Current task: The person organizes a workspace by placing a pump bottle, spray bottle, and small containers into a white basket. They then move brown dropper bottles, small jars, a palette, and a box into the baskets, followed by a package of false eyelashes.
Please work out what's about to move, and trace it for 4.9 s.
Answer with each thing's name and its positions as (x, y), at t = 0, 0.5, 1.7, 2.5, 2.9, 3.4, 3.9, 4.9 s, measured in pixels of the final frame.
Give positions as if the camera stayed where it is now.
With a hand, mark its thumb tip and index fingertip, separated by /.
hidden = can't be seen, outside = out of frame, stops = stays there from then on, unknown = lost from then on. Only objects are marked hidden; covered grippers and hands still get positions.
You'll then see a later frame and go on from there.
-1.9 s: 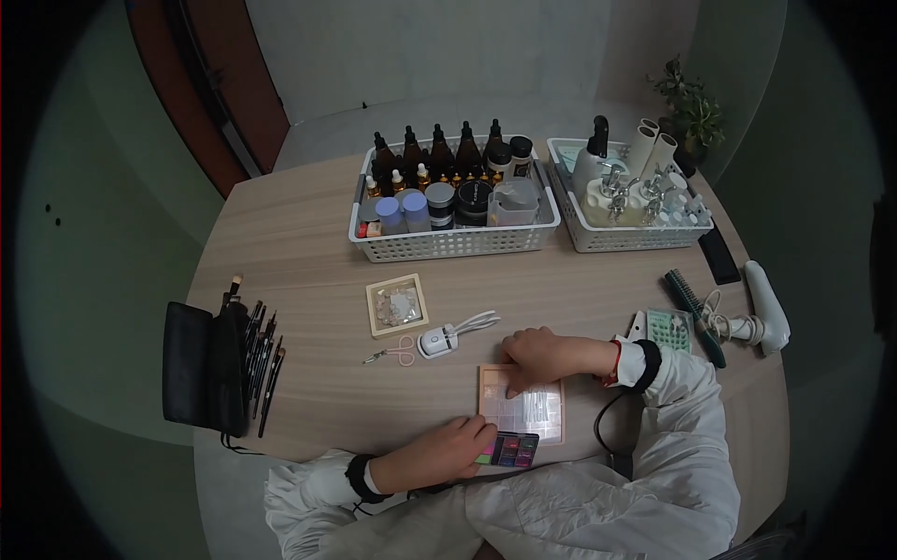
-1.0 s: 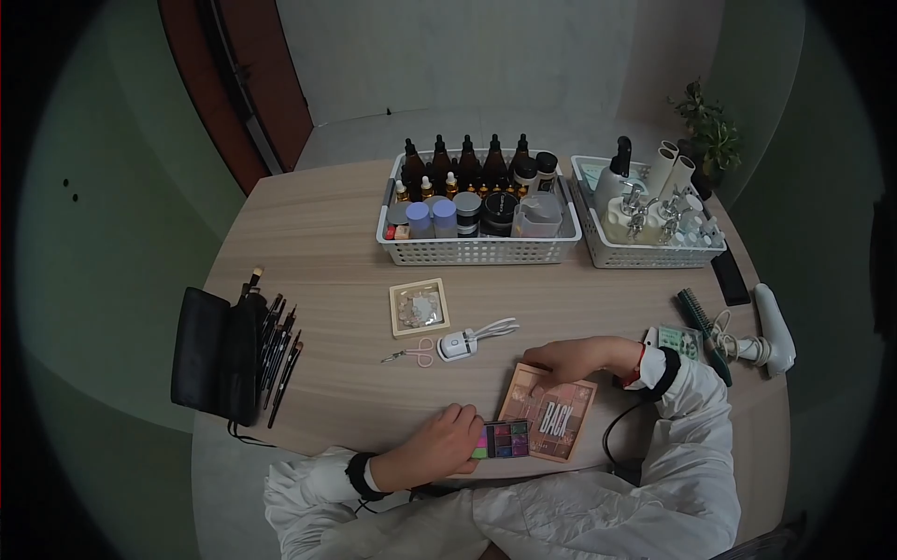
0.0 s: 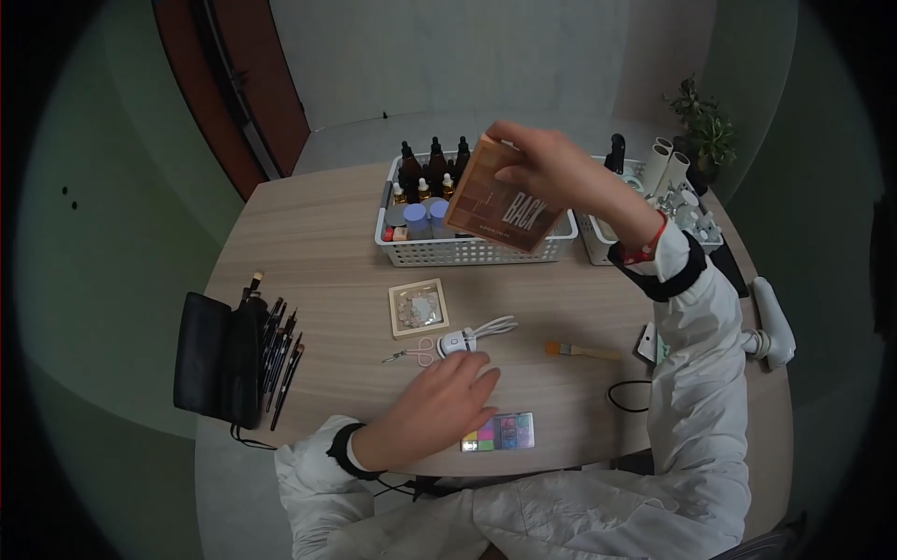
orange eyeshadow palette box: (505, 199) (491, 208) (492, 198) (481, 212) (479, 219) (475, 226) (486, 225) (486, 225)
white eyelash curler: (467, 339) (467, 339) (467, 339) (467, 339) (467, 339) (467, 339) (467, 339) (513, 367)
left hand: (489, 414)/(494, 376) (446, 242)/(432, 188) (444, 220)/(437, 205) (436, 219)/(430, 206) (437, 220)/(431, 206) (437, 220)/(433, 205) (423, 209)/(420, 189) (502, 385)/(509, 360)
right hand: (499, 174)/(491, 143) (491, 196)/(478, 172) (491, 184)/(481, 161) (472, 194)/(460, 176) (465, 217)/(457, 199) (472, 239)/(469, 221) (546, 195)/(532, 170) (592, 288)/(584, 246)

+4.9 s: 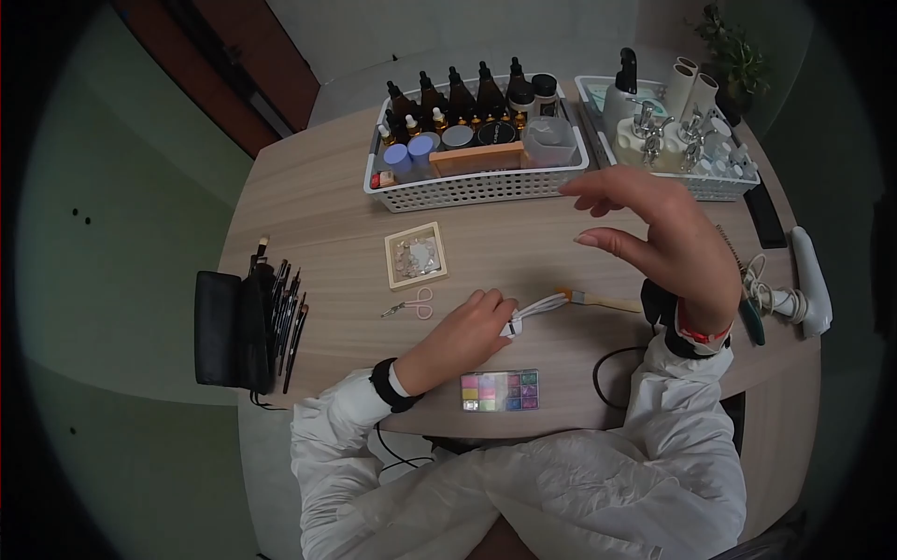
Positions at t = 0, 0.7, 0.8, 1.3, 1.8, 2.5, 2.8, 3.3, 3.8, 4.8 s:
small multicolor eyeshadow palette: (499, 391) (501, 389) (501, 389) (474, 242) (467, 136) hidden hidden hidden hidden hidden
green false eyelash box: hidden hidden hidden hidden hidden hidden hidden (705, 299) (695, 307) (665, 315)
white flat eyelash package: (676, 289) (676, 289) (676, 289) (676, 289) (676, 289) (676, 289) (676, 289) (676, 289) (673, 292) (639, 301)
left hand: (503, 341)/(509, 314) (475, 416)/(485, 372) (477, 410)/(484, 373) (444, 276)/(423, 232) (403, 216)/(376, 165) (338, 208)/(306, 165) (344, 221)/(315, 176) (426, 282)/(419, 227) (440, 295)/(430, 239) (504, 322)/(515, 266)
right hand: (586, 240)/(573, 184) (572, 250)/(560, 200) (565, 260)/(553, 213) (500, 236)/(492, 218) (475, 132)/(474, 124) (480, 147)/(481, 151) (493, 102)/(486, 93) (720, 308)/(703, 220) (696, 361)/(704, 266) (665, 372)/(669, 278)

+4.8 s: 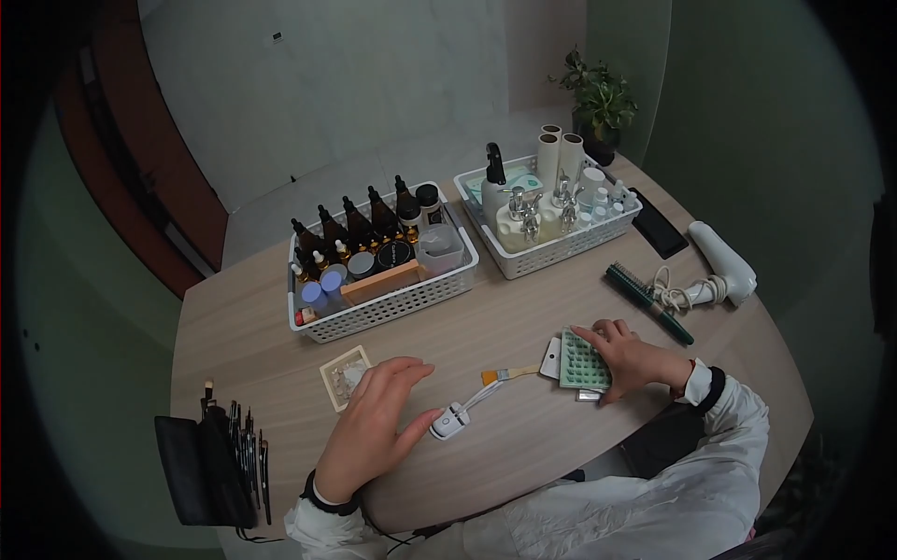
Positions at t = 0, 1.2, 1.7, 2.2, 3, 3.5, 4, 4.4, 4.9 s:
green false eyelash box: (584, 360) (485, 340) (442, 333) (457, 340) (460, 337) (454, 346) (445, 337) (417, 332) (441, 349)
white flat eyelash package: (556, 358) (436, 345) (391, 341) (407, 347) (420, 339) (414, 351) (404, 345) (379, 340) (401, 352)
clear plastic tray: (590, 393) (590, 393) (592, 366) (573, 316) (460, 348) (456, 352) (452, 343) (514, 336) (522, 328)
left hand: (434, 415)/(427, 369) (462, 351)/(463, 328) (408, 344)/(414, 324) (427, 351)/(430, 334) (416, 343)/(433, 330) (433, 354)/(430, 334) (419, 341)/(420, 330) (399, 340)/(390, 325) (423, 356)/(406, 333)
right hand: (605, 404)/(575, 329) (510, 401)/(476, 301) (584, 375)/(617, 323) (583, 352)/(577, 280) (498, 387)/(450, 298) (493, 388)/(440, 313) (481, 379)/(459, 302) (522, 356)/(526, 305) (495, 316)/(490, 274)

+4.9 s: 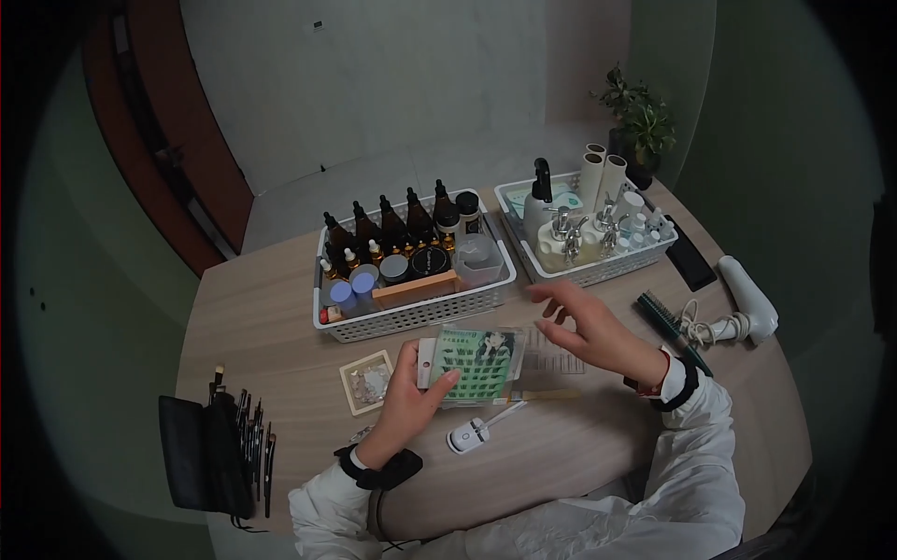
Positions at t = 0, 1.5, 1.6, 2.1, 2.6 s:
green false eyelash box: (474, 365) (477, 367) (475, 366) (494, 210) (467, 223)
white flat eyelash package: (430, 364) (457, 377) (455, 377) (483, 370) (494, 380)
left hand: (455, 372)/(440, 346) (449, 380)/(437, 367) (451, 380)/(438, 369) (453, 381)/(430, 334) (455, 386)/(430, 347)
right hand: (536, 339)/(534, 295) (511, 355)/(500, 343) (509, 357)/(499, 344) (519, 204)/(514, 186) (473, 210)/(465, 197)

